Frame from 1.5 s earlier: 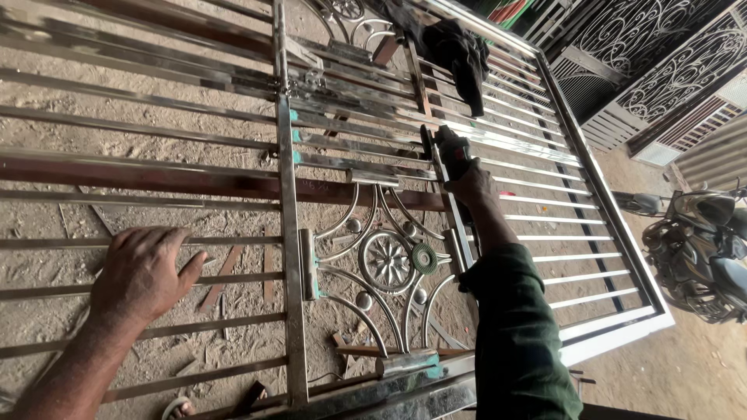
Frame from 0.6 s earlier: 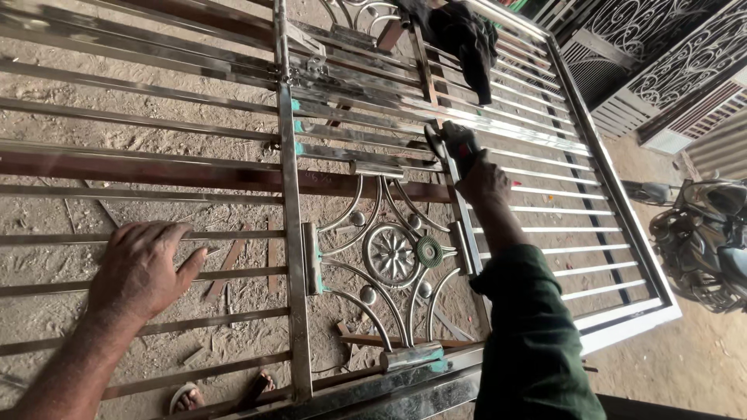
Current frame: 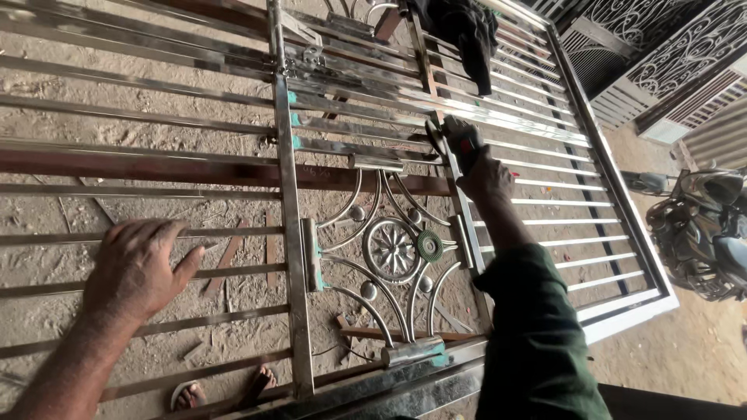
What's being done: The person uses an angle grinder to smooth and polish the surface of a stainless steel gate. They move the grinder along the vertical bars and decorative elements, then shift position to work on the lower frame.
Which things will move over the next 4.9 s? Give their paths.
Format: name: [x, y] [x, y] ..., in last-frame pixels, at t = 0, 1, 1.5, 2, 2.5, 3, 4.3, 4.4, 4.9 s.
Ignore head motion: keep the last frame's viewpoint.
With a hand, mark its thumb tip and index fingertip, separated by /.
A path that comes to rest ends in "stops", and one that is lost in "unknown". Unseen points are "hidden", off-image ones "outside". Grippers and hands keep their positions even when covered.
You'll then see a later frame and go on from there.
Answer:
black angle grinder: [468, 153] [477, 179] [469, 160] [470, 154] [452, 150] [473, 158] [463, 158] [468, 156] [463, 137]
right hand: [464, 182]/[484, 154] [475, 209]/[491, 182] [452, 184]/[484, 166] [458, 179]/[480, 163] [444, 173]/[466, 150] [461, 183]/[483, 165] [452, 178]/[475, 161] [451, 183]/[483, 161] [450, 163]/[479, 141]

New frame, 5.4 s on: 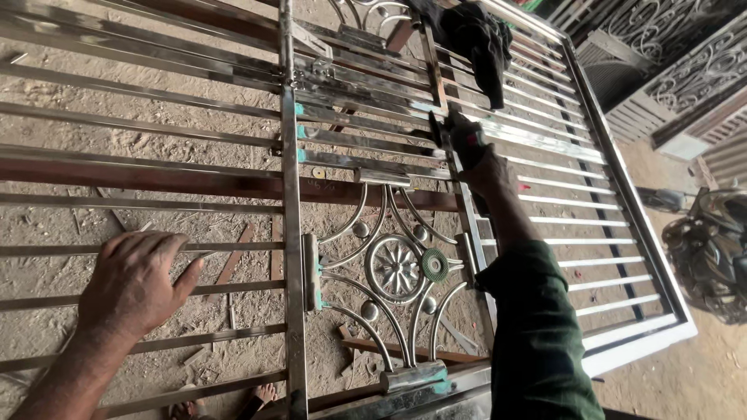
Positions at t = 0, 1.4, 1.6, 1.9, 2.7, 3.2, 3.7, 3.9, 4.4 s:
right hand: [456, 178]/[483, 149] [463, 184]/[490, 165] [461, 182]/[489, 166] [461, 178]/[486, 158] [455, 172]/[475, 144] [460, 175]/[486, 148] [455, 172]/[486, 153] [454, 171]/[486, 156] [459, 173]/[486, 150]

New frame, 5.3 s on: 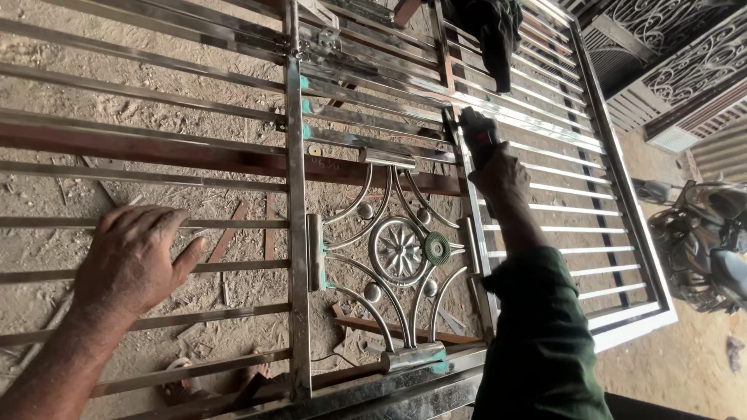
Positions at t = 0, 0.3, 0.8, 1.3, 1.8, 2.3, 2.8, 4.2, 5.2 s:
black angle grinder: [482, 149] [486, 162] [479, 135] [490, 169] [485, 150] [482, 146] [493, 180] [486, 185] [380, 169]
left hand: [203, 246]/[181, 213] [202, 245]/[182, 213] [203, 248]/[181, 216] [206, 249]/[182, 215] [204, 246]/[182, 216] [203, 247]/[181, 215] [202, 245]/[180, 214] [201, 242]/[178, 212] [271, 281]/[264, 243]
right hand: [476, 177]/[501, 149] [484, 189]/[504, 163] [473, 158]/[498, 128] [479, 192]/[505, 176] [471, 170]/[501, 148] [472, 168]/[497, 150] [483, 203]/[506, 186] [472, 206]/[499, 187] [362, 194]/[384, 161]

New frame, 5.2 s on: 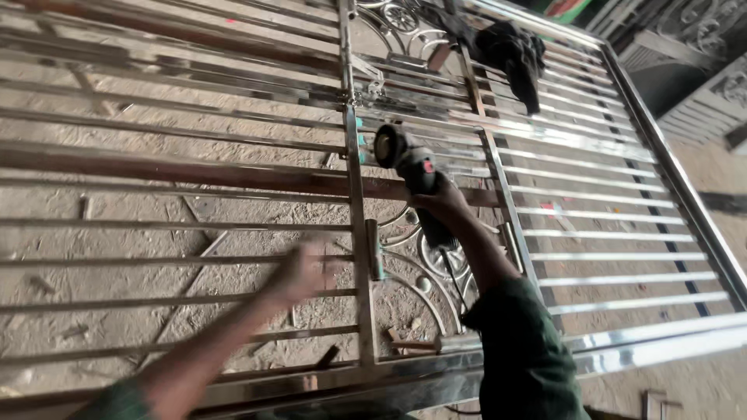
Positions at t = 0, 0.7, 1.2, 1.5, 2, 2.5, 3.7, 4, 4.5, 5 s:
black angle grinder: [423, 181] [398, 177] [402, 178] [396, 158] [401, 164] [405, 161] [402, 182] [401, 181] [405, 192] [397, 170]
left hand: [341, 269]/[335, 241] [124, 219]/[97, 189] stops
right hand: [409, 201]/[426, 175] [387, 197]/[405, 181] [388, 193]/[404, 175] [385, 177]/[405, 158] [389, 180]/[406, 164] [391, 180]/[410, 161] [389, 203]/[407, 183] [387, 199]/[409, 179] [391, 212]/[410, 195] [382, 185]/[405, 168]

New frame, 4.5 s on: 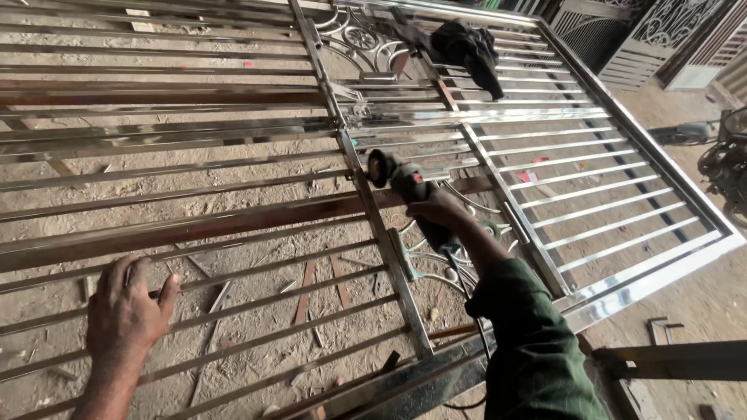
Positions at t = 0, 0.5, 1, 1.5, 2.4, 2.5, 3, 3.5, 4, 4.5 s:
black angle grinder: [416, 192] [403, 175] [391, 148] [396, 151] [392, 158] [395, 154] stops
right hand: [409, 214]/[419, 194] [394, 191]/[408, 171] [383, 167]/[398, 150] [389, 169]/[401, 149] [389, 174]/[402, 157] [387, 172]/[400, 152] [392, 176]/[406, 154] [387, 168]/[398, 150] [393, 174]/[402, 153] [391, 172]/[400, 154]

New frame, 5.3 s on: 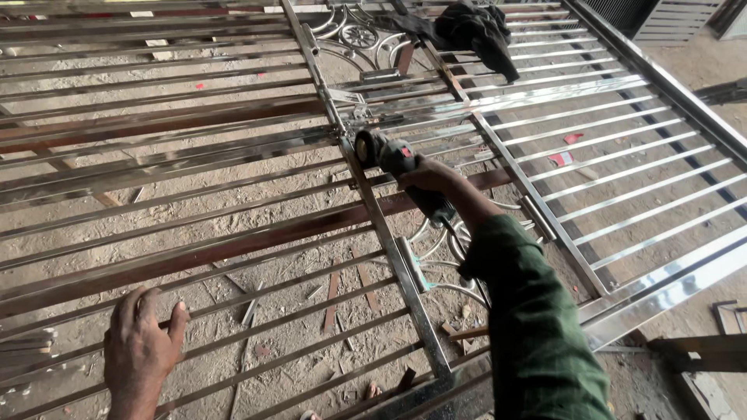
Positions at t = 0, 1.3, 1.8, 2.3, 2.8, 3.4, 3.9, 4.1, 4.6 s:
black angle grinder: [404, 167] [423, 198] [397, 161] [409, 153] [408, 155] [400, 160] [416, 153] [420, 152] [410, 156]
right hand: [401, 186]/[411, 166] [416, 217]/[424, 196] [389, 181]/[406, 159] [400, 172]/[417, 149] [398, 171]/[417, 150] [397, 182]/[407, 167] [408, 174]/[416, 160] [411, 170]/[420, 156] [401, 176]/[418, 153]

